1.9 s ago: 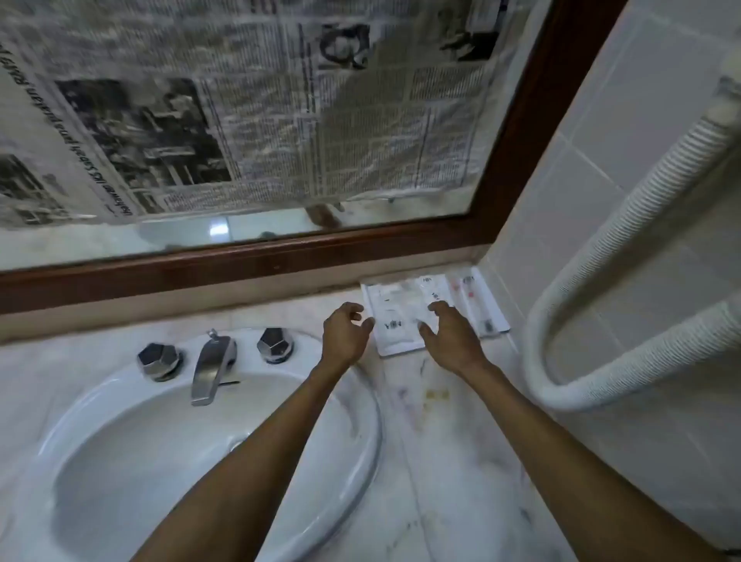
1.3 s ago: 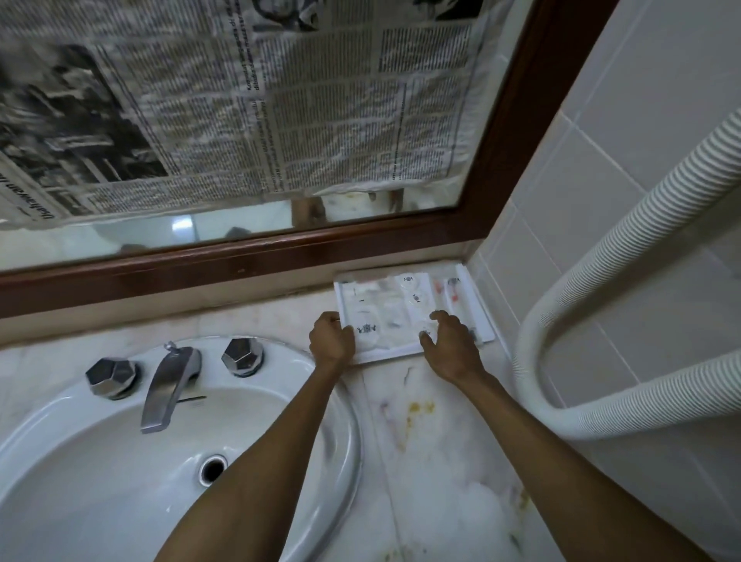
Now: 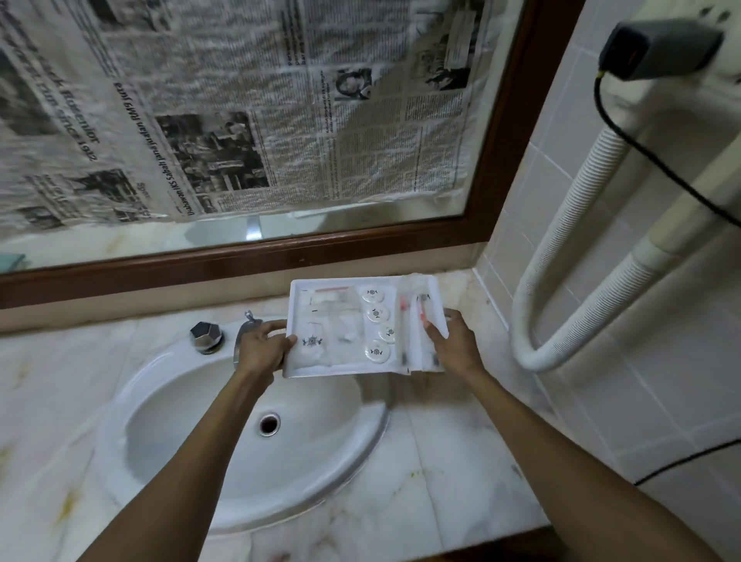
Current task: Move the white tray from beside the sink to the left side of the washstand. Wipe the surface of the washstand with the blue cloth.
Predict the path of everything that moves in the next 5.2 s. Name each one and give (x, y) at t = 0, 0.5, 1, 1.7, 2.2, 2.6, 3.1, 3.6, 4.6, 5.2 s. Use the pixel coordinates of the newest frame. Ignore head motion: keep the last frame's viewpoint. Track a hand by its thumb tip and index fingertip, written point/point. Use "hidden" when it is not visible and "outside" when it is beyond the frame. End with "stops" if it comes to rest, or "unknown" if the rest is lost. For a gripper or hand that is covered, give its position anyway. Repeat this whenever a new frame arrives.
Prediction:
white toiletries tray: (366, 327) (234, 401) (21, 464) outside outside outside outside outside outside outside
left hand: (291, 340)/(290, 327) (99, 479)/(102, 441) outside outside outside outside outside outside outside outside
right hand: (426, 323)/(439, 315) (306, 405)/(332, 377) (74, 449)/(111, 408) outside outside outside outside outside outside outside

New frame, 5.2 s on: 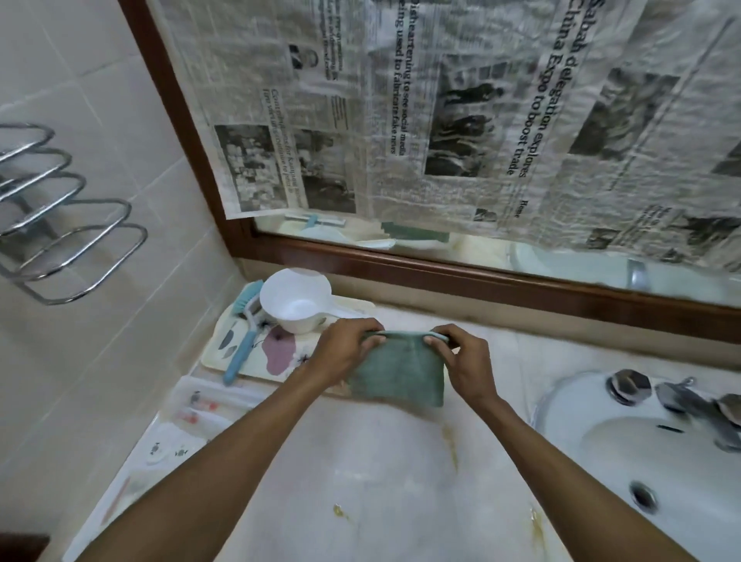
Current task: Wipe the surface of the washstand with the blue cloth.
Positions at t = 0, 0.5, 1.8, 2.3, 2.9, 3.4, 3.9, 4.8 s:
blue cloth: (398, 369) (457, 315) (462, 372) (472, 345) (486, 349) (496, 357) (493, 393) (415, 389)
left hand: (384, 337)/(383, 335) (434, 319)/(437, 313) (490, 392)/(488, 374) (501, 362)/(496, 343) (518, 367)/(511, 351) (523, 383)/(524, 364) (512, 421)/(521, 403) (438, 400)/(433, 376)
right hand: (429, 336)/(430, 341) (483, 327)/(480, 319) (544, 374)/(542, 367) (559, 379)/(550, 362) (575, 378)/(565, 368) (575, 379)/(564, 369) (565, 379)/(554, 372) (503, 382)/(503, 369)

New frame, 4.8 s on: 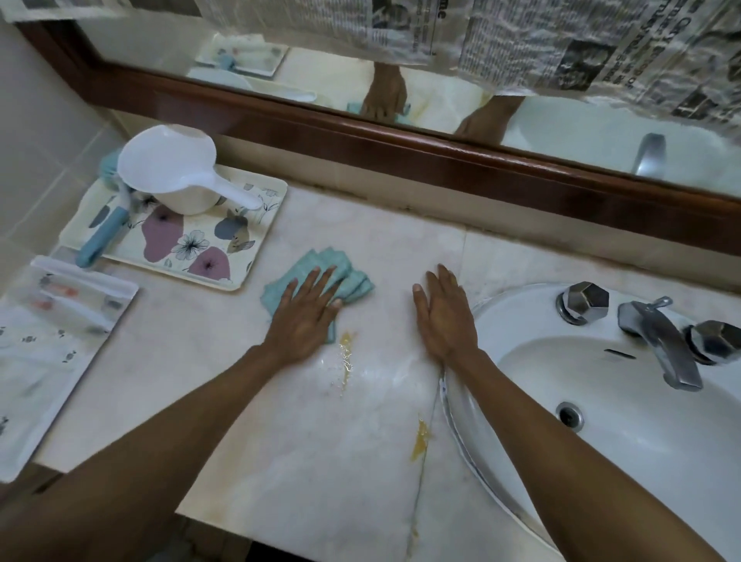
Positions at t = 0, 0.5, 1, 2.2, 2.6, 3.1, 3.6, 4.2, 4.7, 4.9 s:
blue cloth: (315, 289) (286, 359) (306, 414) (358, 502) (402, 498) (361, 475) (164, 519) (203, 466) (235, 410) (170, 412)
left hand: (336, 303)/(339, 275) (293, 391)/(313, 361) (320, 454)/(336, 413) (371, 549)/(392, 508) (438, 548)/(442, 499) (400, 517)/(402, 468) (202, 555)/(204, 489) (235, 507)/(249, 459) (265, 450)/(275, 410) (197, 441)/(210, 402)
right hand: (420, 287)/(431, 272) (422, 306)/(428, 302) (446, 352)/(444, 336) (496, 442)/(485, 409) (499, 445)/(487, 413) (486, 447)/(486, 412) (347, 428)/(355, 394) (317, 404)/(323, 384) (332, 371)/(342, 346) (341, 363)/(357, 338)

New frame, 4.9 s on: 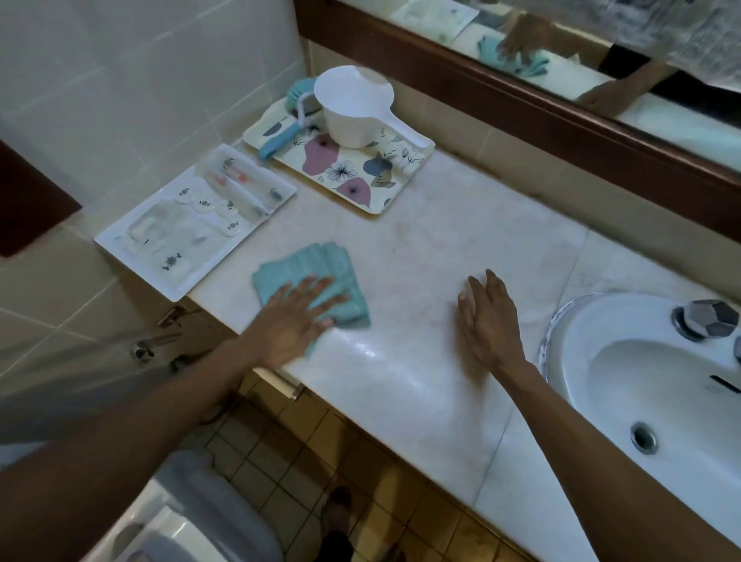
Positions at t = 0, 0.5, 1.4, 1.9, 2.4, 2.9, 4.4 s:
blue cloth: (311, 287) (385, 334) (428, 316) (511, 443) (574, 521) (617, 555) outside
left hand: (326, 319)/(342, 293) (397, 381)/(415, 354) (444, 356)/(457, 327) (551, 509)/(550, 466) outside/(617, 517) outside/(639, 546) outside
right hand: (466, 295)/(473, 285) (555, 352)/(562, 327) (602, 436)/(602, 412) (707, 537)/(675, 531) outside outside outside

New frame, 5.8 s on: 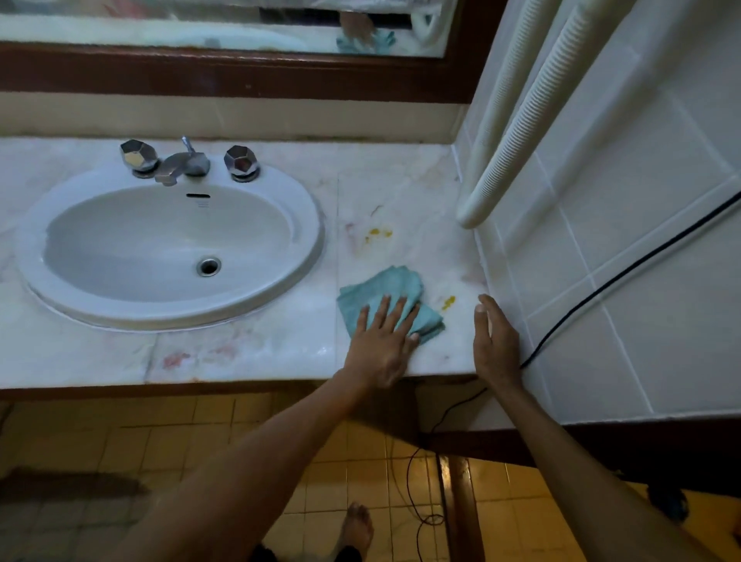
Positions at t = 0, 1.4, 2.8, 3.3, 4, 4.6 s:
blue cloth: (389, 305) (400, 332) (369, 231) (405, 278) (380, 189) (404, 160)
left hand: (412, 336)/(412, 307) (411, 367)/(429, 340) (384, 253)/(391, 232) (415, 307)/(432, 286) (396, 213)/(401, 196) (419, 183)/(423, 168)
right hand: (479, 310)/(479, 298) (483, 295)/(481, 293) (481, 249)/(477, 247) (482, 249)/(479, 245) (440, 261)/(463, 244) (431, 224)/(455, 211)

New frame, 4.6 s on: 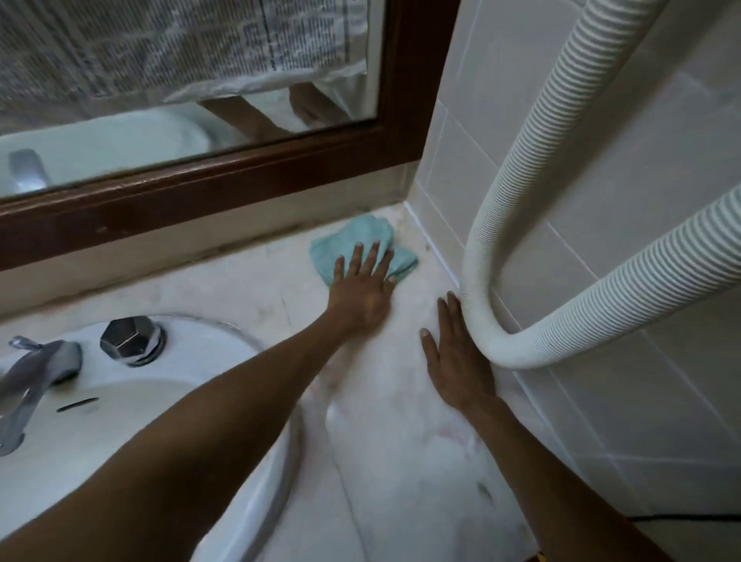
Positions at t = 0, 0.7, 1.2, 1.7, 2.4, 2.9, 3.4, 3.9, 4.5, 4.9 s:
blue cloth: (361, 250) (385, 271) (361, 262) (304, 255) (280, 263) (341, 400) outside outside outside outside
left hand: (390, 277)/(387, 250) (406, 304)/(416, 278) (383, 292)/(386, 264) (322, 277)/(325, 249) (311, 287)/(303, 258) (367, 445)/(362, 400) outside outside outside outside
right hand: (428, 331)/(447, 300) (429, 330)/(451, 299) (428, 329)/(449, 298) (364, 322)/(383, 292) (364, 324)/(379, 295) (412, 402)/(416, 365) (308, 548)/(306, 486) outside outside outside

